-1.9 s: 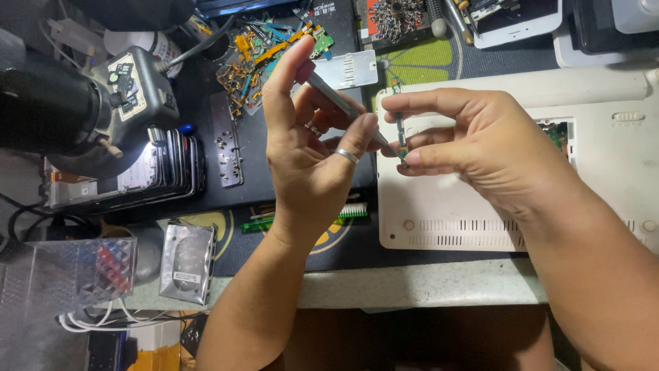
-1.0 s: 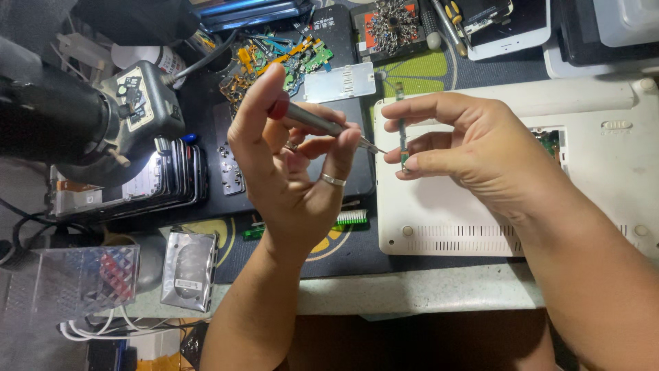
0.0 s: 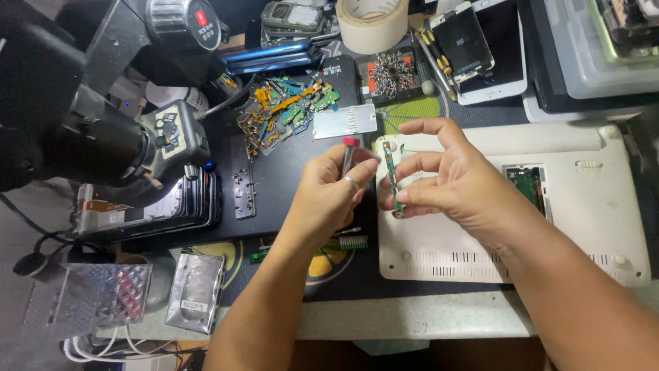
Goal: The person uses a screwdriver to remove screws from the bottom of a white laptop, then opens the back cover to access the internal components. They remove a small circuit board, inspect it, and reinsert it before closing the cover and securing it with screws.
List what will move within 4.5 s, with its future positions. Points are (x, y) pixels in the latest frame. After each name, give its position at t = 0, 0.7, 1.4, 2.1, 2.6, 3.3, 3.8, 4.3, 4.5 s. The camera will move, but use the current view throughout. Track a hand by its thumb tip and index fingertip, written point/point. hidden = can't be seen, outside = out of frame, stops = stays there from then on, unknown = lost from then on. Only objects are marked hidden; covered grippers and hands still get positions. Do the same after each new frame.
silver screwdriver with red cap: (346, 169) (350, 169) (321, 174) (341, 185) (343, 188) (342, 193) (343, 195) (344, 198) (347, 201)
narrow green circuit board: (392, 179) (388, 190) (572, 201) (526, 207) (529, 206) (525, 215) (525, 214) (526, 207) (526, 205)
left hand: (370, 163)/(368, 160) (378, 170)/(373, 179) (348, 170)/(356, 174) (371, 188)/(376, 186) (374, 195)/(378, 190) (373, 201)/(378, 192) (373, 203)/(378, 194) (374, 208)/(378, 197) (375, 211)/(381, 201)
right hand: (401, 193)/(402, 131) (395, 239)/(390, 137) (542, 255)/(610, 133) (506, 250)/(541, 161) (511, 239)/(532, 171) (533, 248)/(536, 227) (540, 244)/(532, 225) (551, 229)/(524, 216) (544, 227)/(522, 217)

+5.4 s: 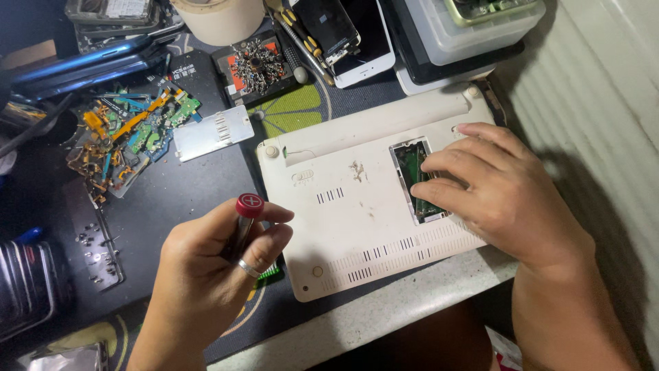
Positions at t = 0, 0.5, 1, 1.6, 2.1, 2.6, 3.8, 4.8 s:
silver screwdriver with red cap: (242, 232) (244, 236) (242, 241) (220, 239) (212, 239) (188, 222) (157, 180) (339, 231)
narrow green circuit board: (420, 175) (421, 168) (422, 173) (419, 182) (419, 182) (420, 192) hidden (429, 191)
white vented laptop cover panel: (213, 133) (213, 133) (213, 133) (213, 133) (213, 133) (213, 133) (220, 125) (399, 168)
left hand: (283, 237)/(281, 222) (285, 240)/(284, 224) (283, 244)/(283, 224) (258, 242)/(263, 222) (249, 242)/(254, 219) (228, 218)/(231, 204) (174, 179)/(157, 185) (363, 236)/(373, 203)
right hand: (436, 195)/(424, 190) (433, 190)/(421, 185) (437, 195)/(422, 187) (455, 176)/(431, 183) (465, 166)/(437, 172) (443, 181)/(421, 180) (261, 147)/(237, 113) (432, 146)/(412, 133)

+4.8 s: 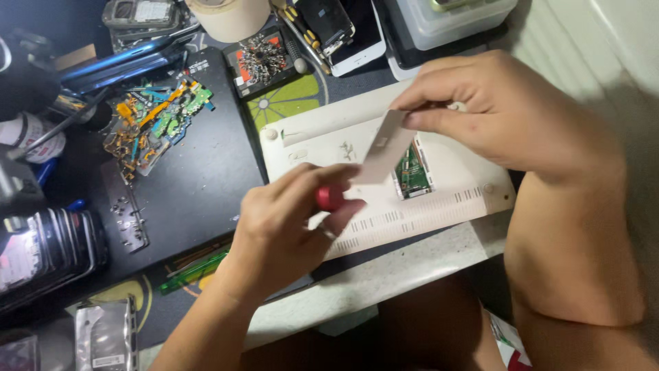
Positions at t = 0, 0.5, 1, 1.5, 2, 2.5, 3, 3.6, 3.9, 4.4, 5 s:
silver screwdriver with red cap: (323, 200) (394, 235) (410, 223) (405, 228) (402, 227) (398, 225) (403, 219) (408, 217) (409, 218) (409, 215) (402, 201)
white vented laptop cover panel: (384, 147) (412, 164) (408, 152) stops
left hand: (346, 206)/(352, 175) (383, 216)/(390, 195) (386, 215)/(390, 190) (389, 220)/(393, 199) (391, 220)/(389, 203) (389, 211)/(393, 182) (392, 214)/(394, 180) (392, 219)/(411, 175) (393, 213)/(410, 173) (393, 213)/(409, 173) (396, 209)/(395, 160)
right hand: (412, 125)/(395, 114) (413, 135)/(400, 125) (407, 128)/(396, 108) (406, 131)/(399, 117) (403, 138)/(393, 121) (410, 129)/(403, 109) (415, 129)/(413, 118) (417, 138)/(412, 119) (413, 134)/(412, 121) stops

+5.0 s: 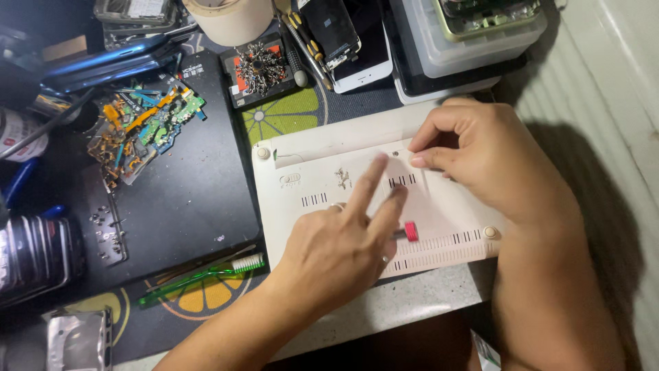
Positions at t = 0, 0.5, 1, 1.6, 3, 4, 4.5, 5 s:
silver screwdriver with red cap: (396, 234) (367, 205) (373, 213) (377, 210) (353, 130) hidden hidden (392, 137)
left hand: (390, 241)/(392, 189) (382, 225)/(383, 193) (382, 224)/(389, 187) (381, 222)/(386, 181) (390, 136)/(372, 111) (408, 157)/(405, 106) (400, 161)/(408, 117) (391, 153)/(385, 99)
right hand: (413, 158)/(413, 145) (410, 162)/(407, 144) (414, 162)/(412, 146) (418, 163)/(408, 148) (414, 167)/(414, 150) (409, 168)/(416, 142) (410, 167)/(413, 143) (405, 170)/(412, 149)

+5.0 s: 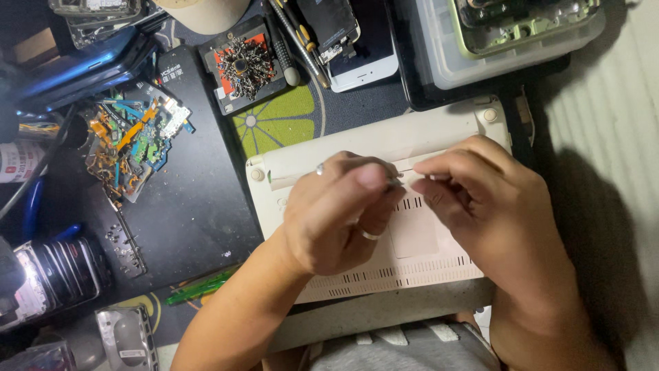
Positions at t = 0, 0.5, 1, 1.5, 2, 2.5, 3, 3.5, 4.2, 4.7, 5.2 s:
silver screwdriver with red cap: (392, 182) (338, 146) (380, 186) (378, 176) (376, 175) (374, 168) (376, 151) (382, 153) (401, 156) (316, 163) (360, 180)
left hand: (393, 184)/(381, 156) (351, 151)/(303, 85) (387, 196)/(381, 173) (384, 187)/(378, 169) (386, 183)/(373, 168) (389, 174)/(376, 164) (389, 165)/(372, 148) (387, 170)/(370, 152) (386, 176)/(387, 155) (341, 166)/(342, 136) (386, 185)/(347, 150)
right hand: (411, 189)/(420, 165) (419, 184)/(423, 167) (433, 184)/(429, 176) (418, 180)/(431, 169) (446, 207)/(440, 199) (438, 224)/(431, 212) (386, 251)/(393, 212) (390, 219)/(394, 196) (394, 217)/(398, 185) (391, 209)/(388, 182) (383, 226)/(392, 190)

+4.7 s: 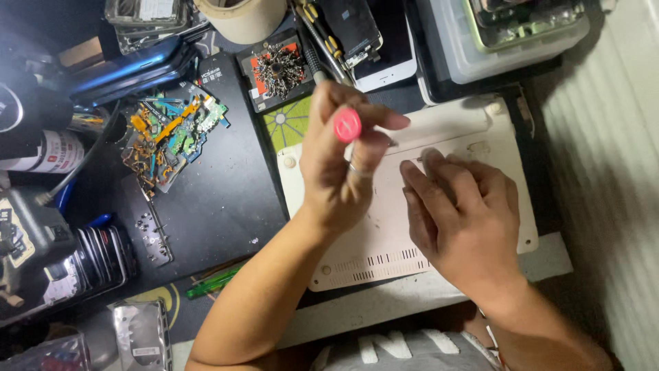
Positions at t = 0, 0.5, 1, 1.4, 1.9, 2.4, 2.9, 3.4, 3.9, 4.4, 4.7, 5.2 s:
silver screwdriver with red cap: (359, 134) (395, 151) (403, 153) (408, 165) (419, 154) (419, 154) (421, 154) (430, 146) (441, 139) (451, 131) (443, 124) (434, 164)
left hand: (383, 135)/(381, 112) (416, 158)/(387, 123) (421, 166)/(425, 146) (428, 180)/(439, 154) (427, 176)/(446, 142) (425, 166)/(425, 129) (418, 167)/(427, 124) (428, 167)/(438, 137) (429, 163)/(449, 124) (430, 171)/(459, 136) (443, 160)/(461, 127) (437, 182)/(477, 168)
right hand: (411, 194)/(410, 167) (404, 210)/(413, 177) (406, 214)/(414, 178) (406, 213)/(412, 174) (406, 214)/(409, 178) (407, 215)/(410, 173) (404, 210)/(411, 168) (408, 212)/(410, 178) (414, 204)/(418, 170) (419, 202)/(419, 173) (411, 203)/(418, 174) (417, 207)/(427, 166)

